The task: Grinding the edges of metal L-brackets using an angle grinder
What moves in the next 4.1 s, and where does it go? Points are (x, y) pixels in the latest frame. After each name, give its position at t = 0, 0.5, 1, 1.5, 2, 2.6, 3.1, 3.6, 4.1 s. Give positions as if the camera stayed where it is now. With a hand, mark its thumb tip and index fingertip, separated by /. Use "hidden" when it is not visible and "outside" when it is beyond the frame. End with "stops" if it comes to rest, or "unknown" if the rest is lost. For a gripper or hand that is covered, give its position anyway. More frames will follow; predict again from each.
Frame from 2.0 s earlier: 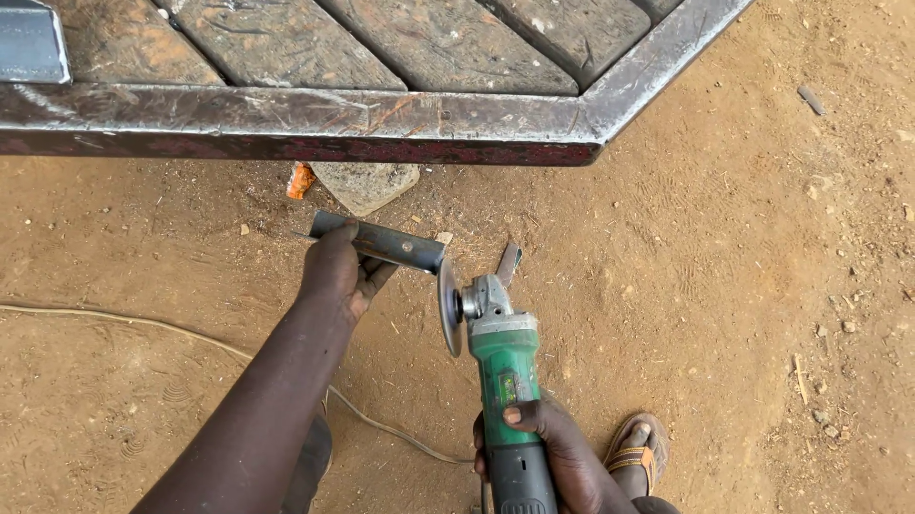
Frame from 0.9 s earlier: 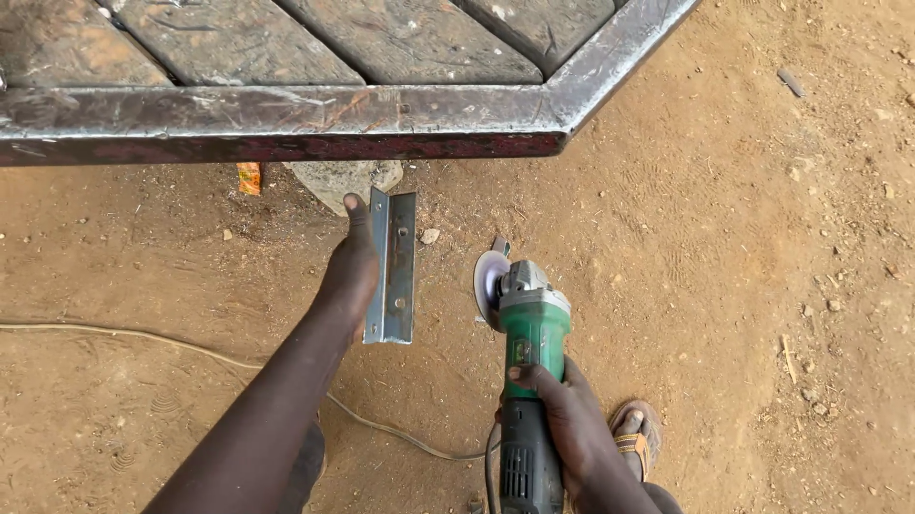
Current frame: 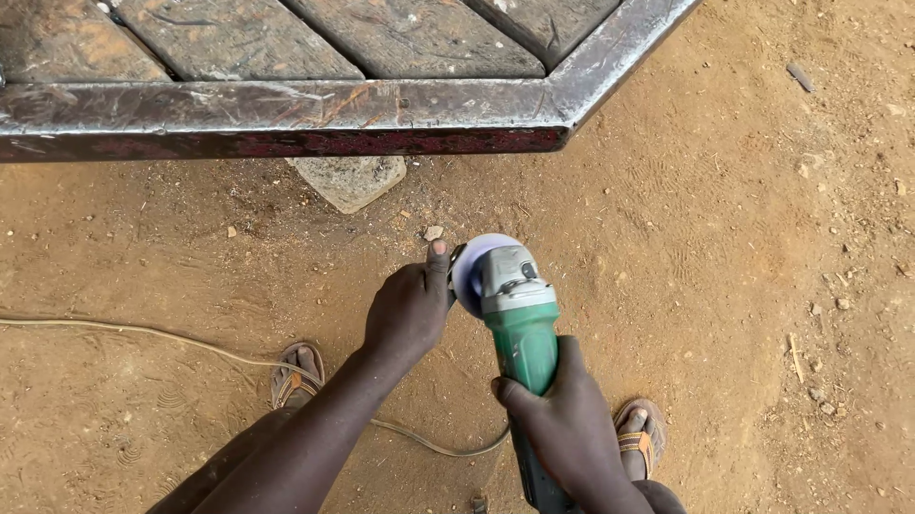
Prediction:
green angle grinder: (526, 357) (510, 365) (544, 357) (564, 352) (572, 357) (559, 357) (565, 353) (545, 358) (555, 357)
grey metal L-bracket: (448, 293) (428, 304) (452, 321) (453, 320) (433, 313) (438, 301) (443, 292) (443, 309) (439, 293)
left hand: (441, 242)/(443, 319) (404, 227)/(420, 298) (446, 250)/(440, 319) (457, 252)/(445, 317) (451, 253)/(455, 262) (455, 251)/(448, 272) (436, 236)/(452, 262) (451, 263)/(472, 271) (440, 254)/(459, 252)
right hand: (500, 384)/(538, 374) (491, 400)/(530, 377) (517, 382)/(555, 375) (538, 366)/(565, 355) (547, 359)/(565, 355) (533, 366)/(557, 362) (536, 364)/(562, 351) (515, 376)/(545, 359) (527, 373)/(553, 356)

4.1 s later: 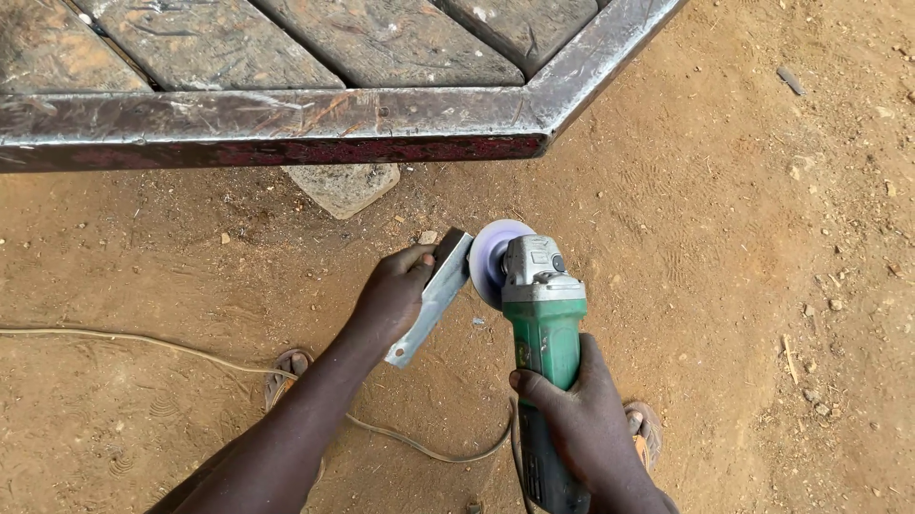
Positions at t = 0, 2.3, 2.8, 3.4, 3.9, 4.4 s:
green angle grinder: (546, 360) hidden hidden (612, 330) (553, 331) (521, 338)
grey metal L-bracket: (430, 297) outside outside (467, 310) (448, 320) (442, 294)

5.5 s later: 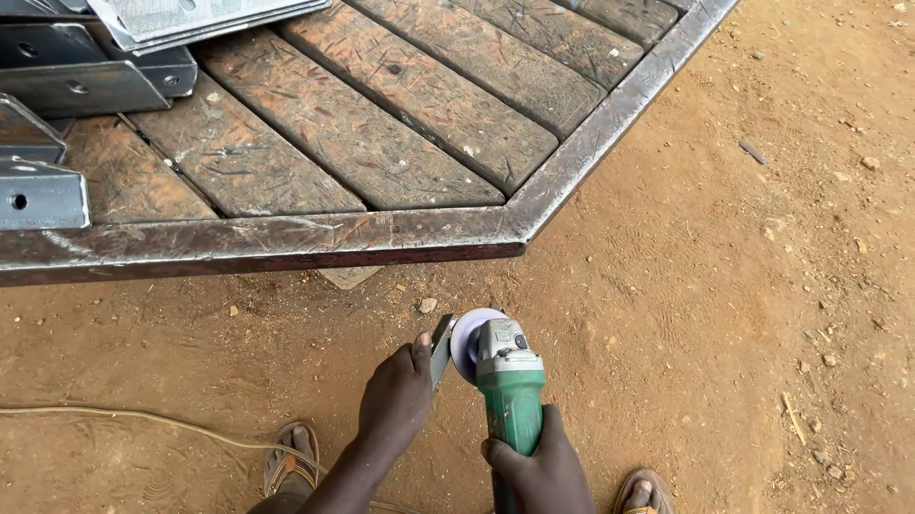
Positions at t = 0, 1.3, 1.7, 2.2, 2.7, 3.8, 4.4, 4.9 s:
green angle grinder: (513, 418) (520, 422) (520, 424) (517, 423) (520, 419) (517, 424) (533, 422) (537, 422)
grey metal L-bracket: (437, 363) (432, 358) (436, 354) (433, 347) (431, 350) (425, 378) (424, 358) (425, 369)
left hand: (423, 338)/(431, 372) (420, 345)/(416, 359) (426, 346)/(421, 361) (421, 344)/(415, 353) (418, 330)/(422, 352) (420, 335)/(417, 362) (397, 310)/(410, 343) (407, 313)/(399, 353)
right hand: (488, 444)/(522, 437) (538, 435)/(492, 439) (537, 440)/(494, 444) (535, 443)/(493, 446) (537, 438)/(496, 443) (502, 455)/(514, 418) (534, 450)/(518, 452) (561, 441)/(510, 443)

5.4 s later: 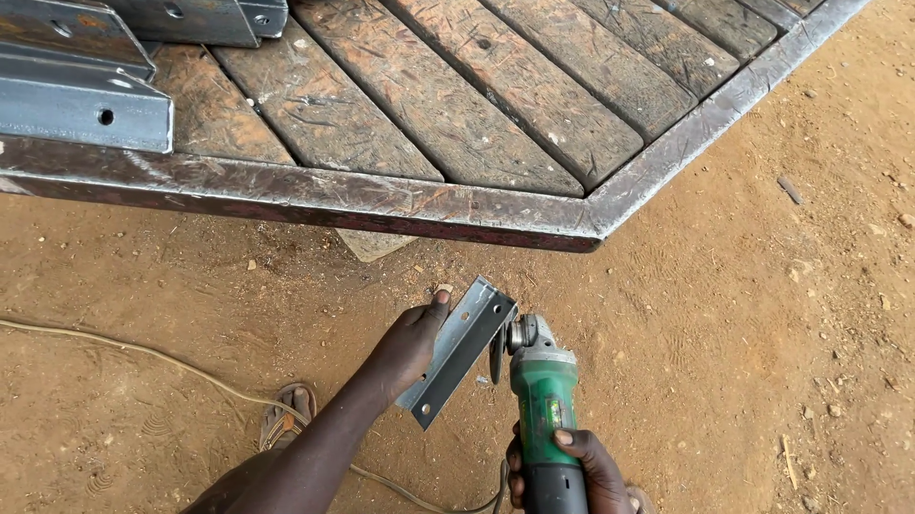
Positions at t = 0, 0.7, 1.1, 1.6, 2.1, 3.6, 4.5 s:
green angle grinder: (546, 417) (549, 420) (543, 423) (565, 415) (545, 423) stops
grey metal L-bracket: (457, 353) (443, 358) (458, 383) (447, 369) (459, 387) (435, 366) (434, 361)
left hand: (445, 293)/(454, 300) (440, 300)/(461, 333) (467, 329)/(472, 367) (449, 309)/(470, 360) (465, 337)/(476, 359) (440, 308)/(434, 344) (436, 302)/(434, 343)
right hand: (559, 437)/(519, 436) (529, 439)/(538, 414) (516, 446)/(538, 431) (550, 421)/(552, 415) (528, 424)/(534, 416) (565, 443)/(510, 437) (566, 446)/(509, 439)

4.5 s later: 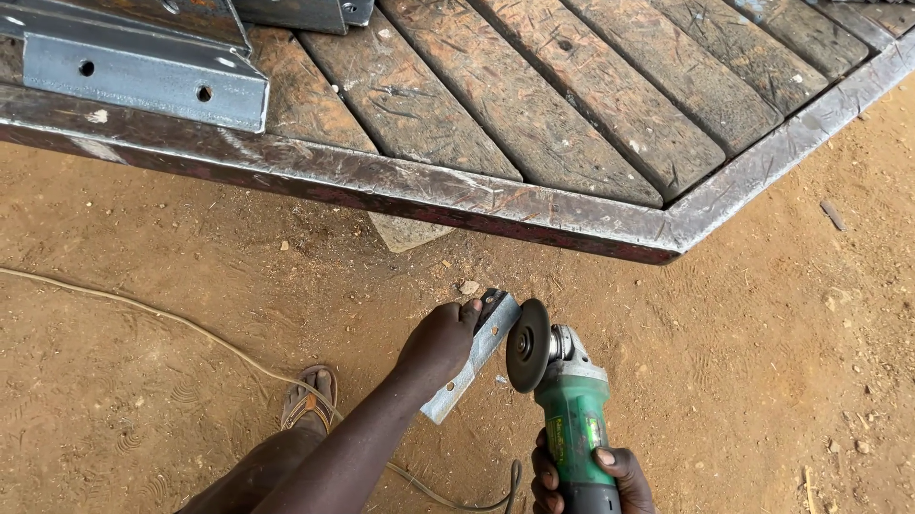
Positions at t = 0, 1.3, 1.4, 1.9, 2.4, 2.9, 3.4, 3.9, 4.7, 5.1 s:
green angle grinder: (576, 431) (587, 429) (590, 428) (575, 435) (570, 441) (567, 451) (561, 455) (551, 454) (539, 460) (549, 466)
grey metal L-bracket: (470, 357) (478, 339) (475, 326) (445, 328) (439, 332) (436, 333) (433, 335) (430, 332) (446, 360) (451, 358)
left hand: (477, 298)/(471, 339) (486, 300)/(483, 322) (485, 305)/(474, 324) (468, 289)/(467, 314) (472, 298)/(465, 321) (466, 292)/(456, 326) (465, 292)/(450, 328) (442, 288)/(441, 330) (451, 309)/(454, 344) (457, 303)/(454, 341)
right hand: (600, 454)/(541, 441) (578, 444)/(577, 429) (581, 446)/(578, 432) (567, 460)/(564, 428) (562, 467)/(559, 440) (562, 476)/(554, 449) (553, 477)/(548, 452) (542, 471)/(546, 439) (528, 473)/(534, 449) (535, 473)/(541, 449)

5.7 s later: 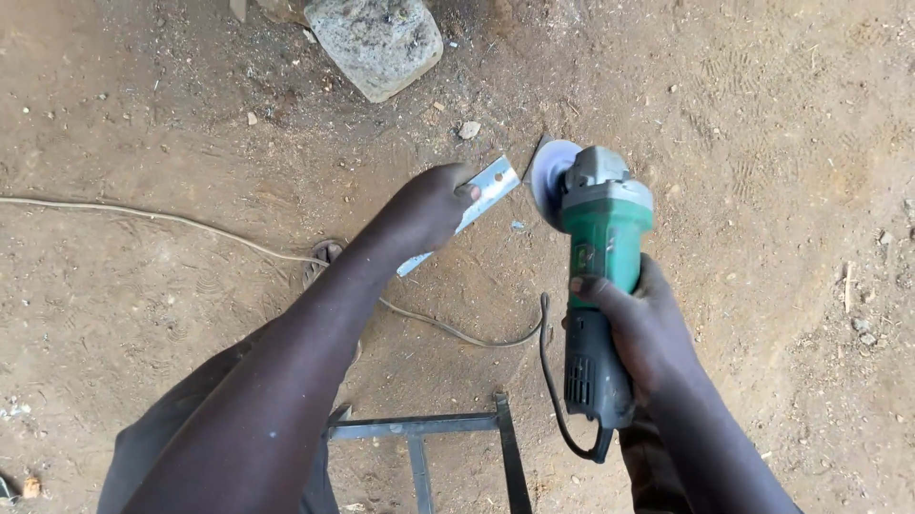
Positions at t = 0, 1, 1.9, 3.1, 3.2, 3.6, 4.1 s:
green angle grinder: (603, 286) (598, 281) (581, 293) (593, 291) (576, 296) (572, 307) (570, 304)
grey metal L-bracket: (457, 216) (456, 221) (465, 236) (443, 153) (430, 144) (408, 118) (401, 127)
left hand: (469, 184)/(476, 190) (466, 189)/(472, 196) (481, 197)/(463, 217) (421, 121)/(425, 118) (402, 111)/(414, 105) (375, 92)/(392, 89) (370, 88)/(386, 94)
right hand: (563, 285)/(594, 271) (560, 286)/(602, 276) (554, 292)/(579, 279) (554, 286)/(578, 280) (533, 305)/(560, 291) (550, 307)/(567, 294) (545, 314)/(564, 296)

